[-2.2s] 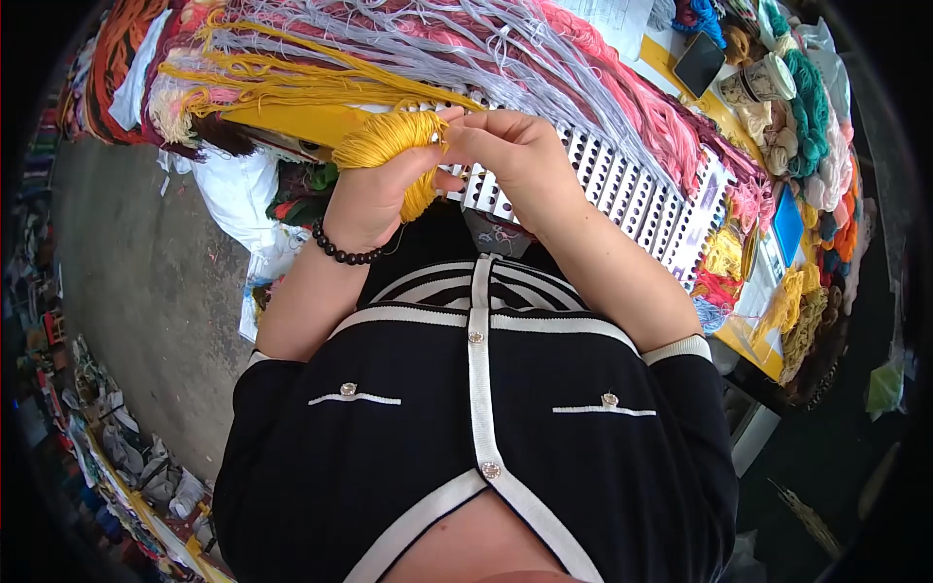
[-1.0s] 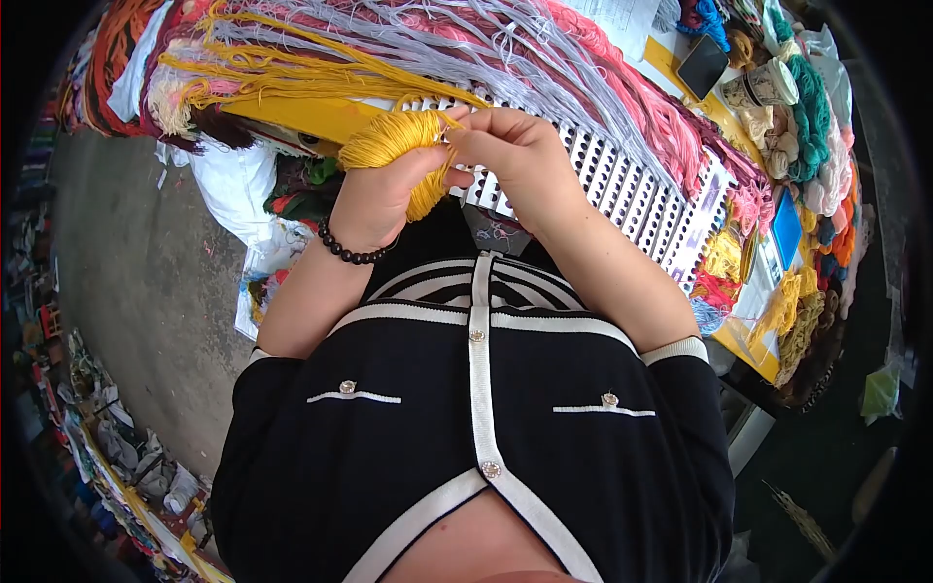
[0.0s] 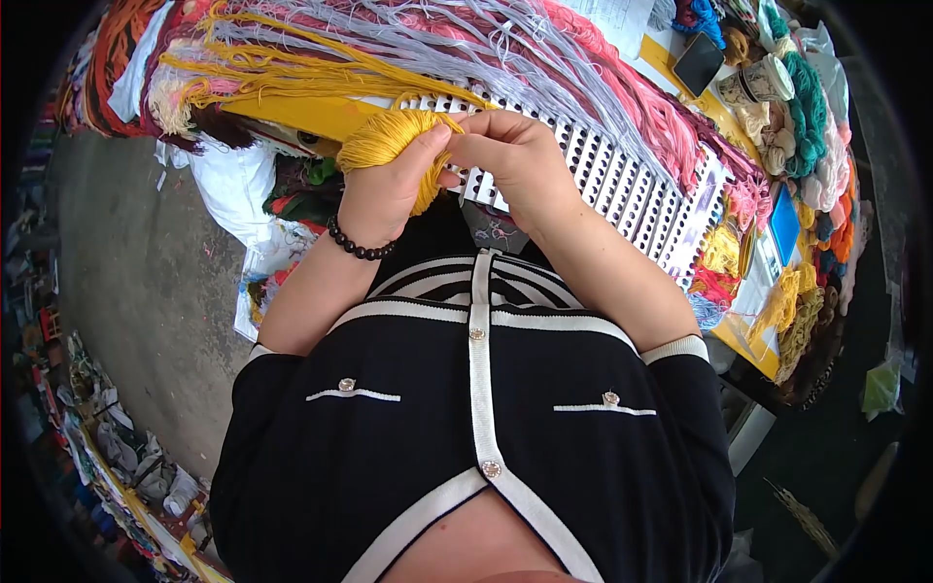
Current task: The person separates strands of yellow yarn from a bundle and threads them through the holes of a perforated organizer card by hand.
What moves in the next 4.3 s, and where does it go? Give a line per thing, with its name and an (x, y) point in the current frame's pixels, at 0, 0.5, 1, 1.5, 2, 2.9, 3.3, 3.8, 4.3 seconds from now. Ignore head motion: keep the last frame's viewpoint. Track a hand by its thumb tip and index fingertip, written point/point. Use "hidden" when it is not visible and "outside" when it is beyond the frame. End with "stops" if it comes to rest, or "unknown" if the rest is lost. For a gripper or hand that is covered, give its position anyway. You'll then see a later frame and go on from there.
yellow yarn bundle: (388, 138) (359, 165) (301, 184) (385, 100) (397, 102) (403, 98) (402, 92) (430, 85) (255, 114)
length of yellow yarn strands: (453, 125) (508, 125) (678, 197) (648, 207) (659, 214) (552, 154) (547, 153) (526, 138) (365, 64)
left hand: (441, 128)/(458, 117) (307, 102)/(329, 109) (270, 119)/(299, 98) (486, 85)/(496, 88) (511, 107)/(509, 99) (518, 96)/(521, 88) (497, 84)/(492, 70) (486, 105)/(498, 75) (188, 46)/(201, 36)
right hand: (458, 146)/(448, 139) (651, 99)/(640, 96) (752, 137)/(748, 127) (497, 184)/(497, 187) (528, 110)/(523, 127) (550, 104)/(541, 104) (547, 105)/(535, 106) (538, 109)/(530, 111) (526, 118)/(523, 119)

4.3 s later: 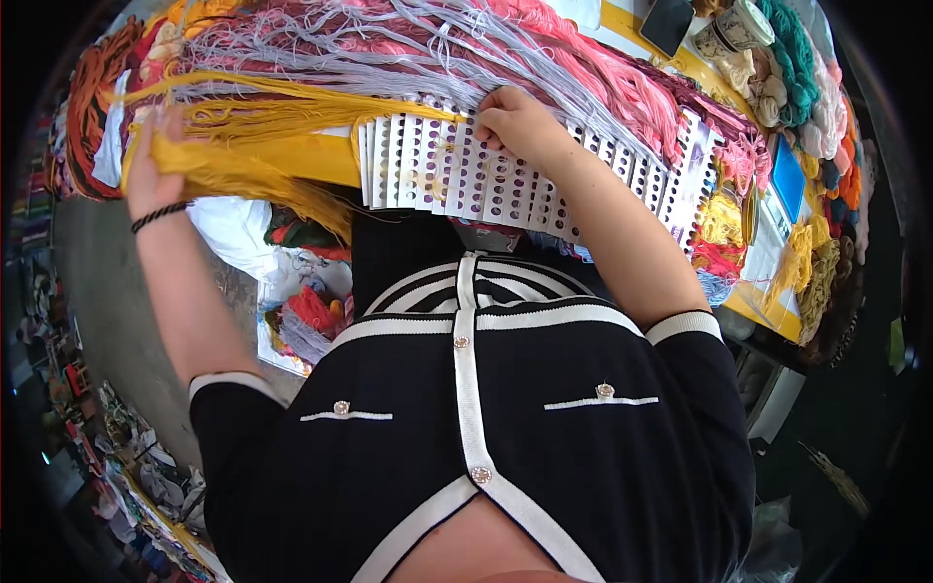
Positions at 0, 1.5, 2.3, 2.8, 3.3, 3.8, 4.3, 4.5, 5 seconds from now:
yellow yarn bundle: (226, 168) hidden (326, 177) (333, 182) (332, 182) (340, 184) (293, 224) (269, 237) (350, 131)
length of yellow yarn strands: (321, 95) (344, 63) stops
length of yellow yarn strands: hidden hidden hidden (390, 156) (386, 161) (394, 160) (550, 182) (707, 176) (655, 174)

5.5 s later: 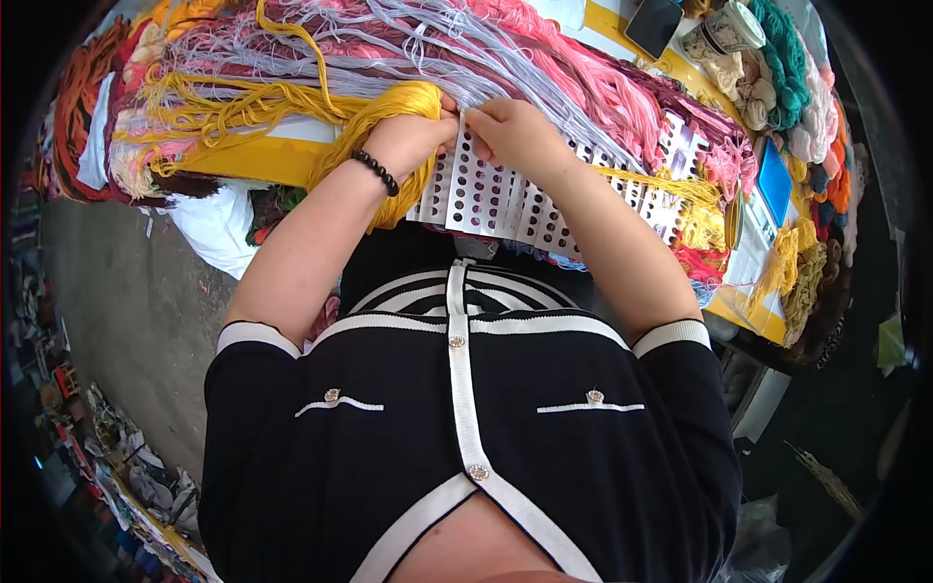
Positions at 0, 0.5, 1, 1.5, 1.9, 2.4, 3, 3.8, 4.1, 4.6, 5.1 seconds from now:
yellow yarn bundle: (364, 124) (379, 114) (266, 151) (322, 173) (331, 185) (332, 189) (335, 187) (327, 192) (323, 194) (269, 232) (236, 253)
length of yellow yarn strands: (634, 178) (518, 143) (361, 97) (301, 110) (301, 110) hidden hidden hidden hidden hidden hidden
length of yellow yarn strands: hidden hidden hidden hidden hidden hidden (389, 166) (388, 168) (383, 168) (503, 230) (601, 212)
left hand: (458, 121)/(455, 110) (465, 114)/(475, 102) (220, 71)/(237, 57) (371, 184)/(391, 139) (381, 199)/(398, 154) (381, 191)/(398, 150) (385, 190)/(403, 153) (371, 173)/(393, 164) (360, 173)/(383, 162) (159, 208)/(163, 202) (161, 188)/(188, 148)
right hand: (472, 123)/(478, 140) (498, 101)/(488, 110) (479, 126)/(478, 124) (381, 177)/(374, 177) (395, 183)/(386, 183) (400, 181)/(391, 177) (403, 181)/(396, 178) (396, 195)/(394, 189) (403, 180)/(398, 176) (716, 164)/(707, 168) (813, 193)/(812, 180)

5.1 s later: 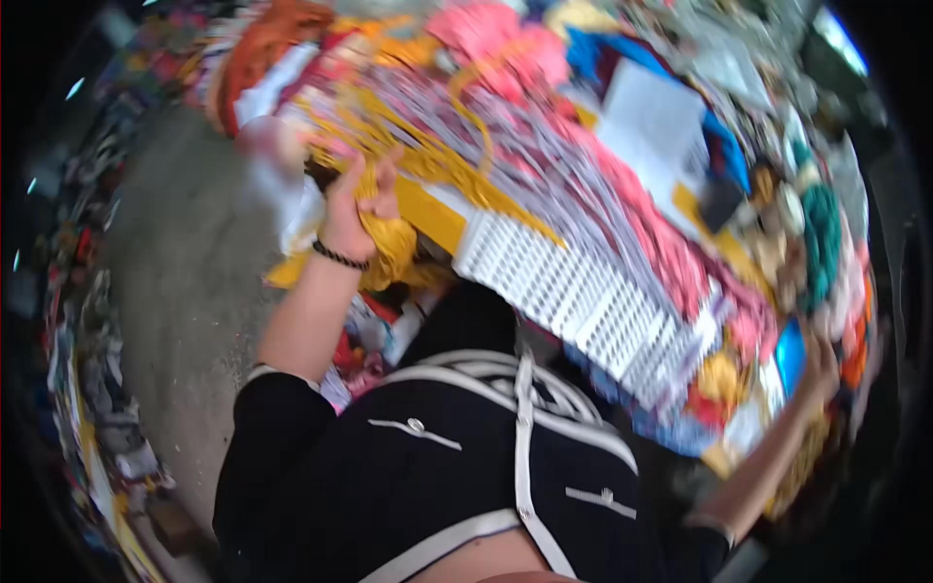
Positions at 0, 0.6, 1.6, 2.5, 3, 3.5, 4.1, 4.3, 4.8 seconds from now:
yellow yarn bundle: (382, 245) (521, 219) (525, 224) (499, 237) (488, 238) (482, 232) (494, 245) (497, 248) (429, 251)
length of yellow yarn strands: (643, 326) (683, 343) (601, 276) (514, 196) hidden hidden hidden hidden hidden
length of yellow yarn strands: hidden hidden hidden hidden (536, 258) (555, 262) (560, 253) (558, 254) (630, 292)
left hand: (363, 163)/(392, 154) (577, 241)/(576, 244) (577, 248)/(586, 239) (529, 261)/(548, 238) (519, 256)/(536, 235) (512, 250)/(531, 232) (525, 267)/(547, 243) (528, 264)/(550, 245) (363, 188)/(379, 161)
right hand: (811, 341)/(813, 333) (586, 261)/(581, 273) (601, 253)/(597, 254) (535, 260)/(527, 260) (547, 260)/(538, 255) (585, 241)/(569, 241) (545, 257)/(537, 254) (540, 263)/(533, 261) (764, 296)/(759, 295)

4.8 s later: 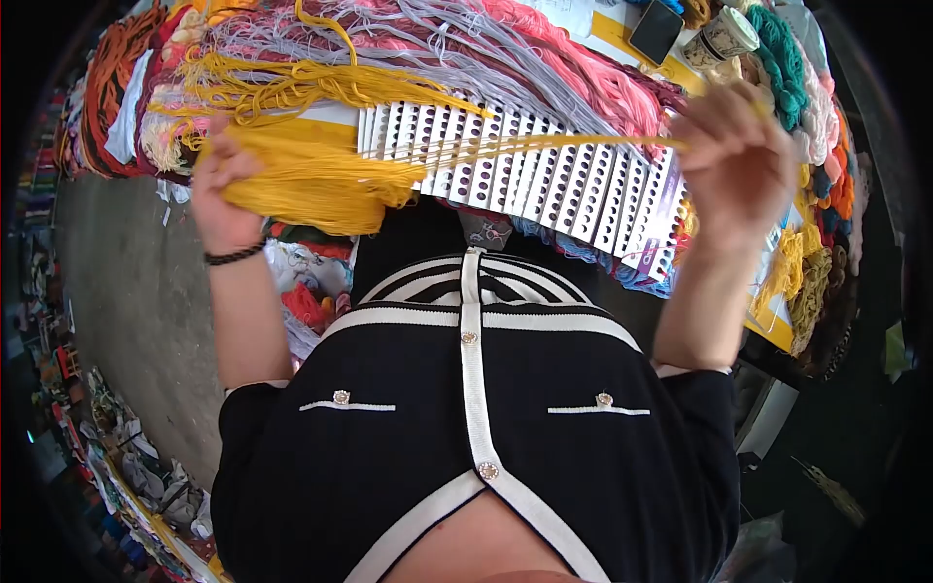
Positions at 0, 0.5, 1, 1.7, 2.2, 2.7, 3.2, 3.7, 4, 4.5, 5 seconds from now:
yellow yarn bundle: (313, 182) (377, 164) (416, 111) (425, 107) (331, 132) (388, 136) (382, 147) (362, 143) (388, 147) (380, 149) (379, 153)
length of yellow yarn strands: (561, 141) (715, 199) (684, 185) (558, 144) (426, 85) (402, 78) hidden hidden hidden hidden hidden
left hand: (214, 158)/(218, 121) (401, 105)/(431, 94) (511, 118)/(509, 110) (515, 111)/(520, 98) (318, 47)/(335, 38) (445, 146)/(461, 119) (427, 157)/(447, 128) (404, 150)/(424, 119) (431, 154)/(446, 122) (431, 140)/(446, 129) (425, 140)/(438, 138)
right hand: (759, 119)/(752, 118) (593, 125)/(591, 124) (528, 118)/(524, 135) (542, 114)/(534, 112) (532, 126)/(523, 124) (448, 141)/(442, 133) (455, 149)/(442, 146) (491, 112)/(472, 115) (444, 147)/(442, 156) (452, 140)/(446, 148) (455, 145)/(448, 150)

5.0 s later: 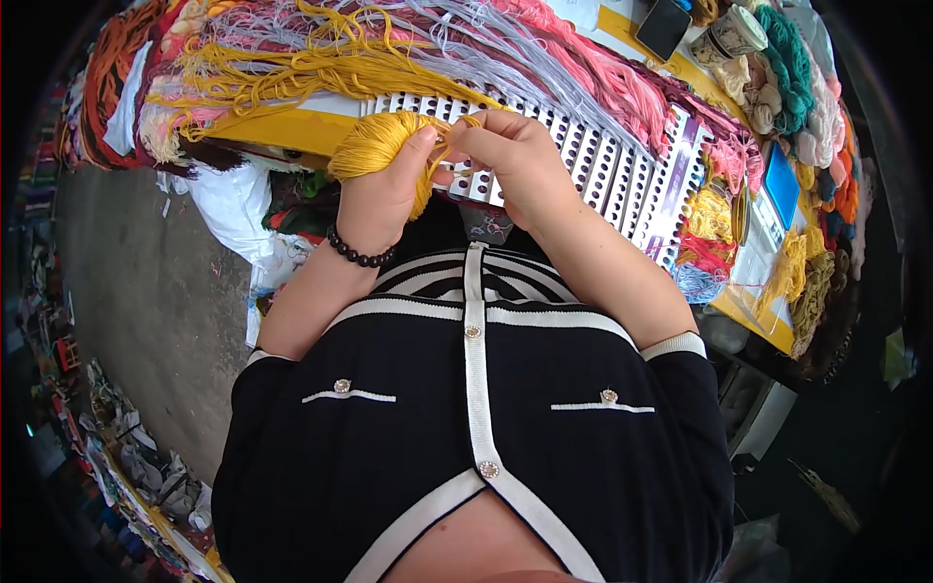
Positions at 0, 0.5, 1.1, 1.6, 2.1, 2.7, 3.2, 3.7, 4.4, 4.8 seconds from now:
yellow yarn bundle: (379, 144) (376, 148) (285, 193) (313, 130) (409, 110) (420, 88) (400, 109) (398, 109) (405, 124) (411, 132)
length of yellow yarn strands: (464, 122) (442, 147) (573, 156) (720, 206) (690, 195) (672, 189) (505, 96) (406, 57) hidden hidden
left hand: (427, 132)/(440, 129) (423, 131)/(440, 129) (154, 162)/(157, 160) (461, 85)/(481, 74) (531, 113)/(530, 104) (537, 92)/(538, 86) (411, 38)/(423, 30) (446, 114)/(459, 86) (455, 133)/(480, 104) (470, 141)/(489, 106)
right hand: (458, 137)/(451, 142) (464, 141)/(456, 141) (801, 165)/(793, 163) (579, 120)/(578, 119) (547, 113)/(543, 130) (557, 116)/(548, 113) (547, 121)/(545, 119) (496, 118)/(485, 109) (479, 136)/(470, 132) (480, 132)/(470, 130)

